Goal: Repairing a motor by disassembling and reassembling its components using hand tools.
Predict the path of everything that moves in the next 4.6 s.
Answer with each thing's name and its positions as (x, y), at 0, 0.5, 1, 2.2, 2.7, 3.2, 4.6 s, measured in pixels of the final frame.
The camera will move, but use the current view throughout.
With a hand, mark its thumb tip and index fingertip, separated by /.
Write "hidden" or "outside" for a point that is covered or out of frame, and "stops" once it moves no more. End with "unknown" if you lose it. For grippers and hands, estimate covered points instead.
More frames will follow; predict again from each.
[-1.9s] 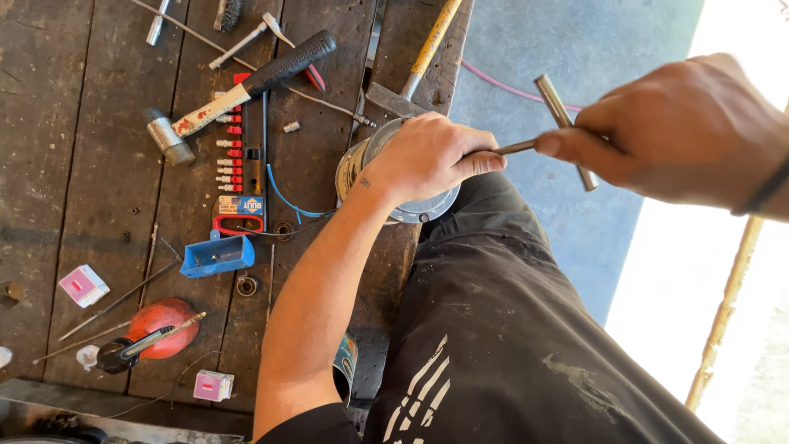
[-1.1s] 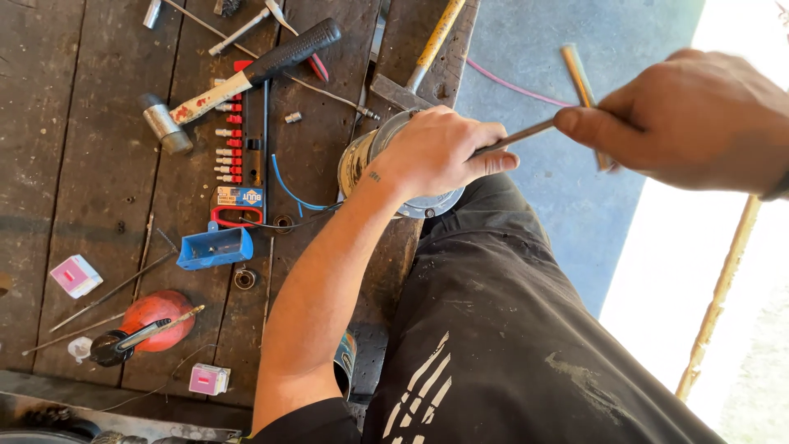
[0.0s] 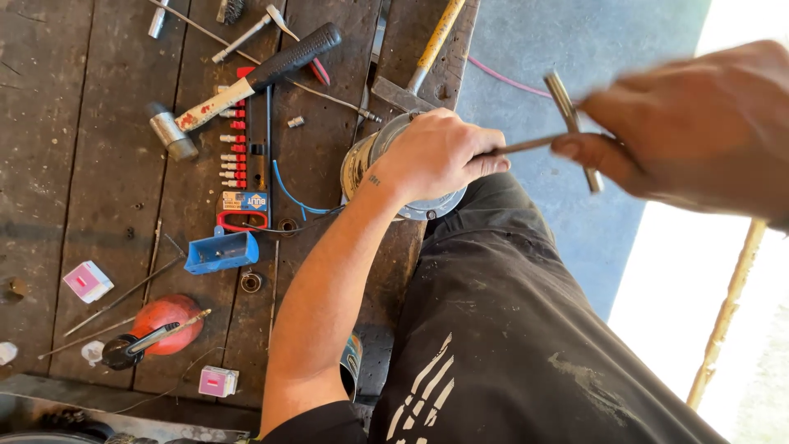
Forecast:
cream cylindrical motor housing with wires: (394, 170) (394, 169) (396, 170) (392, 171) (394, 174) (383, 182) (377, 201)
steel T-handle socket wrench: (524, 146) (529, 138) (518, 131) (519, 134) (517, 144) (505, 173) (427, 146)
left hand: (508, 163)/(480, 159) (505, 159)/(486, 158) (502, 156)/(479, 153) (503, 157)/(481, 158) (503, 161)/(476, 162) (495, 186)/(490, 179) (385, 169)/(406, 151)
right hand: (556, 122)/(605, 139) (591, 89)/(590, 65) (587, 91)/(596, 86) (565, 97)/(620, 124) (563, 114)/(553, 84) (548, 131)/(580, 136) (477, 145)/(447, 86)

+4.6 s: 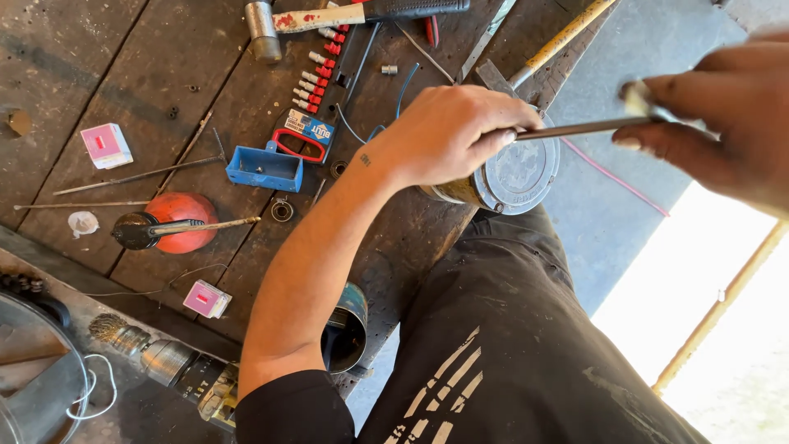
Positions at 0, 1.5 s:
left hand: (512, 138)/(541, 128) (567, 163)/(565, 149)
right hand: (627, 144)/(620, 78) (619, 143)/(674, 161)

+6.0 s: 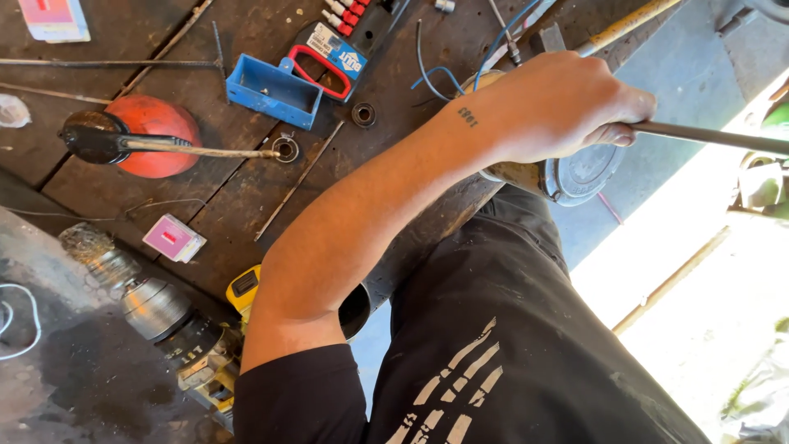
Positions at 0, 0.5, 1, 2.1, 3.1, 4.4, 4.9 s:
cream cylindrical motor housing with wires: (542, 150) (555, 144) (524, 121) (523, 171) (501, 205) (495, 198) (499, 166)
steel T-handle socket wrench: hidden hidden (751, 61) outside stops
left hand: (625, 136)/(606, 133) (630, 138)/(620, 134) (623, 145)/(612, 61) (569, 242)/(478, 256) (488, 297)/(468, 259) (455, 271)/(449, 244) (455, 239)/(450, 210)

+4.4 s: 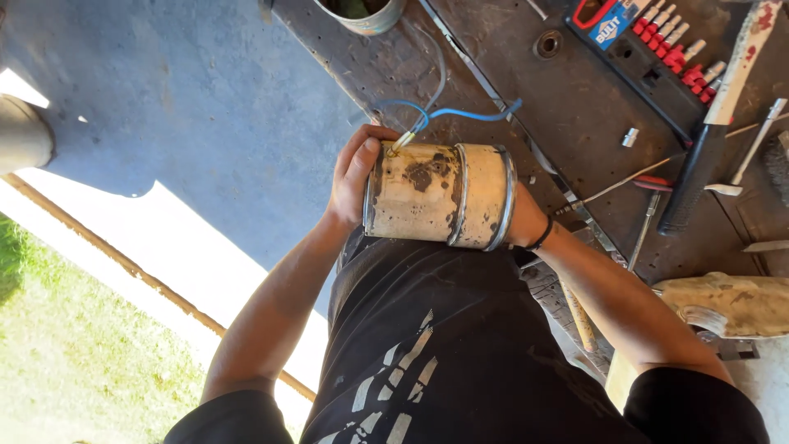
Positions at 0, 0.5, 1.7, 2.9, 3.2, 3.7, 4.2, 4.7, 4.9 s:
cream cylindrical motor housing with wires: (438, 194) (473, 195) (484, 196) (612, 218) (600, 210) (609, 195) (548, 163) (460, 182) (435, 173)
cross-peen hammer with yellow handle: (577, 314) hidden (612, 300) (587, 327) (582, 303) (600, 293) (625, 288) (670, 334) (550, 283)
left hand: (377, 141)/(401, 139) (404, 147)/(429, 146) (432, 163)/(434, 134) (571, 236)/(613, 216) (641, 227)/(652, 195) (641, 197)/(643, 172) (497, 191)/(495, 151) (406, 239)/(428, 150) (379, 224)/(404, 139)
right hand: (485, 195)/(489, 195) (545, 204)/(552, 198) (612, 302)/(584, 300) (574, 322)/(555, 313) (561, 295)/(547, 290) (562, 288)/(562, 283) (571, 273)/(586, 278) (624, 323)/(627, 289) (541, 296)/(551, 271)

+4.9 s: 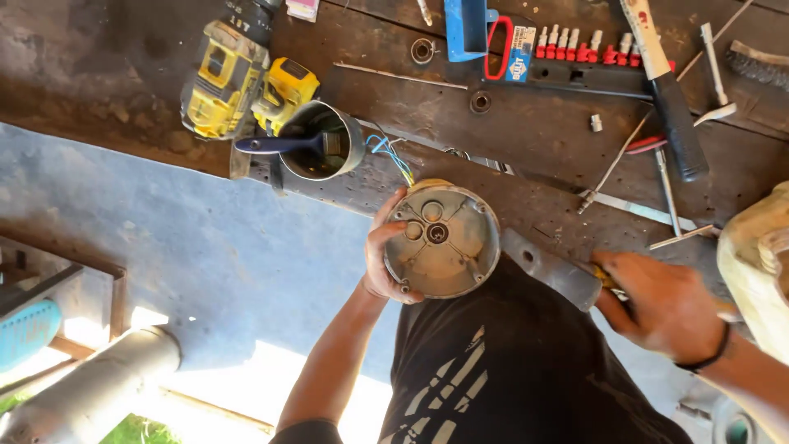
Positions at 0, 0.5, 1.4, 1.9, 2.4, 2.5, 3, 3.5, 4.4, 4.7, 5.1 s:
cream cylindrical motor housing with wires: (440, 239) (431, 241) (441, 240) (449, 239) (487, 234) (504, 236) (507, 224) (507, 230) (528, 223) (522, 196) (533, 190)
cross-peen hammer with yellow handle: (589, 279) (579, 252) (482, 315) (473, 286) (609, 267) (607, 263) (623, 242) stops
left hand: (419, 300)/(404, 228) (409, 300)/(398, 232) (422, 303)/(399, 202) (431, 287)/(404, 201) (468, 299)/(452, 192) (485, 300)/(472, 191) (535, 296)/(539, 199) (551, 300)/(577, 217) (525, 281)/(551, 236) (512, 274)/(529, 215) (516, 259)/(521, 227)
right hand: (601, 291)/(595, 264) (581, 273)/(579, 237) (505, 302)/(480, 271) (470, 296)/(449, 269) (594, 266)/(607, 254) (587, 268)/(609, 250) (527, 236)/(535, 228) (540, 244)/(554, 250) (580, 256)/(581, 254) (570, 166)/(569, 154) (651, 221)/(685, 195)

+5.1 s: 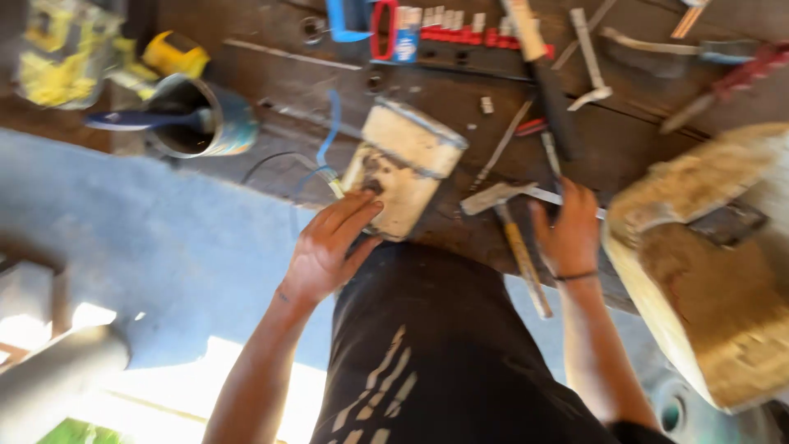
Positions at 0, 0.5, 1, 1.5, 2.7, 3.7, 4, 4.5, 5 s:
cream cylindrical motor housing with wires: (397, 170) (397, 170) (433, 187) (443, 203) (449, 215) (407, 167) stops
steel T-handle socket wrench: (552, 163) (579, 183) (381, 315) (387, 291) (386, 282) (366, 254) (369, 257) stops
left hand: (385, 239)/(384, 206) (355, 220)/(380, 202) (390, 249)/(410, 252) (409, 255)/(433, 258) (414, 279)/(430, 266) (374, 227)/(398, 241) stops
right hand: (534, 205)/(561, 179) (559, 214)/(565, 213) (345, 334)/(385, 316) (365, 308)/(391, 300) (371, 315)/(383, 289) (351, 280)/(363, 275) (353, 286)/(365, 276) (348, 296)/(363, 282) (345, 299)/(362, 280)

